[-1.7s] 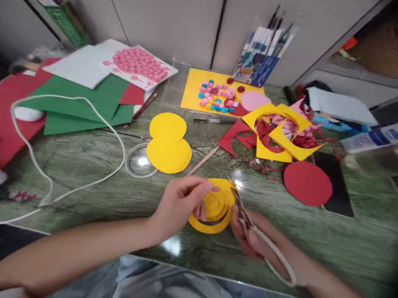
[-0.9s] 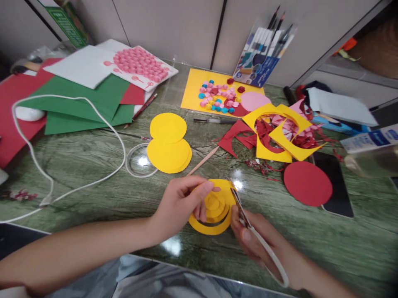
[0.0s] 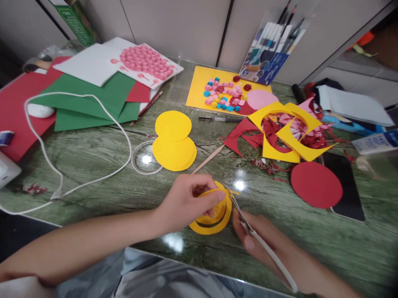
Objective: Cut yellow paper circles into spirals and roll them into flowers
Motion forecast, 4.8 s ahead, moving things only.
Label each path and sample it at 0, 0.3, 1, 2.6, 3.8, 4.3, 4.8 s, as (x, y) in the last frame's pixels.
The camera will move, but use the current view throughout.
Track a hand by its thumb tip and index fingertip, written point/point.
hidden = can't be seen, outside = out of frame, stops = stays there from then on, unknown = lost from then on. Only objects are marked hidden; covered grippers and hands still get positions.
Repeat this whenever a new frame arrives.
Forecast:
yellow paper spiral: (213, 210) (213, 210) (213, 211) (201, 204) (194, 208) (194, 214) (188, 223)
white-handled scissors: (252, 233) (253, 236) (253, 236) hidden (260, 241) (260, 246) (257, 255)
left hand: (227, 194)/(216, 203) (228, 198)/(216, 208) (227, 198)/(217, 208) (221, 192)/(210, 197) (215, 199)/(204, 204) (214, 206)/(206, 210) (212, 218)/(203, 221)

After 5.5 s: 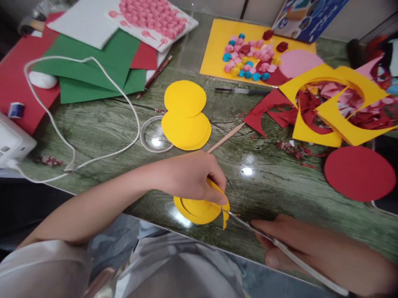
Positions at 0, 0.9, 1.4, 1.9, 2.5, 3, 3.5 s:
yellow paper spiral: (200, 206) (242, 182) (241, 184) (236, 182) (227, 183) (235, 185) (235, 186)
white-handled scissors: (274, 243) (281, 221) (277, 222) (276, 220) (277, 222) (277, 223) hidden
left hand: (227, 203)/(219, 206) (251, 172)/(238, 183) (249, 172)/(239, 184) (247, 170)/(238, 180) (246, 172)/(232, 181) (251, 177)/(238, 186) (251, 177)/(240, 186)
right hand: (261, 256)/(267, 256) (289, 230)/(259, 229) (272, 225)/(260, 232) (264, 219)/(263, 230) (263, 227)/(270, 234) (267, 233)/(261, 225) unknown

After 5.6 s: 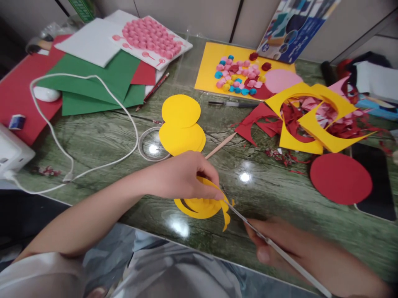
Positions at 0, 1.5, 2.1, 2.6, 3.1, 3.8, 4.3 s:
yellow paper spiral: (200, 202) (192, 218) (192, 218) (225, 186) (231, 190) (231, 191) (226, 187)
white-handled scissors: (266, 240) (263, 252) (263, 252) (264, 240) (264, 224) stops
left hand: (224, 197)/(215, 200) (220, 218)/(214, 220) (220, 218)/(214, 221) (240, 179)/(229, 187) (240, 180)/(230, 189) (239, 180)/(229, 192) (239, 178)/(228, 189)
right hand: (250, 253)/(264, 256) (252, 269)/(256, 273) (251, 269)/(256, 270) unknown

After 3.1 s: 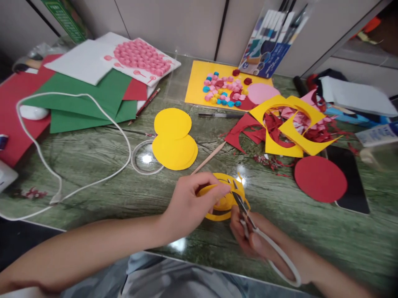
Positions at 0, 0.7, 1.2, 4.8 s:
yellow paper spiral: (223, 199) (224, 200) (219, 197) (200, 214)
left hand: (231, 188)/(223, 198) (229, 189)/(222, 201) (230, 187)/(221, 198) (227, 206)/(212, 210)
right hand: (250, 239)/(245, 239) (243, 233)/(245, 241) (243, 234)/(249, 240) unknown

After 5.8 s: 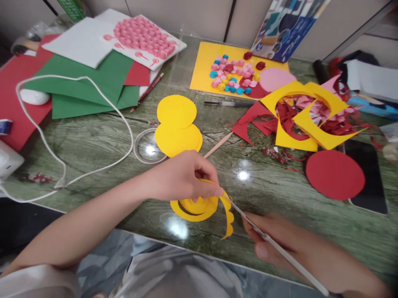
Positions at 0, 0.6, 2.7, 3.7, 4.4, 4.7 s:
yellow paper spiral: (197, 203) (189, 212) (226, 195) (225, 197) (217, 194) (210, 193)
white-handled scissors: hidden (264, 247) hidden (261, 226) (263, 227) (263, 229)
left hand: (225, 194)/(215, 199) (219, 208)/(211, 211) (239, 182)/(230, 193) (238, 181)/(228, 192) (236, 180)/(223, 189) (233, 185)/(222, 191)

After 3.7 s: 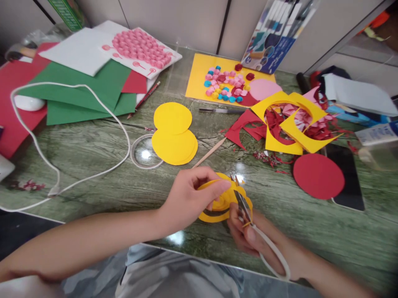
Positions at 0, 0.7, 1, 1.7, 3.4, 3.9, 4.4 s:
yellow paper spiral: (219, 199) (211, 196) (204, 195) (204, 193) (211, 191) (213, 185) (215, 181)
white-handled scissors: (252, 226) (254, 226) (254, 228) (258, 224) hidden (267, 230) hidden
left hand: (231, 183)/(221, 195) (229, 183)/(217, 191) (226, 187)/(216, 194) (224, 182)/(213, 190) (226, 183)/(218, 191) (225, 178)/(219, 187) (225, 174)/(219, 182)
right hand: (244, 231)/(242, 236) (241, 229)/(248, 236) (241, 236)/(251, 239) (244, 231)/(254, 238) unknown

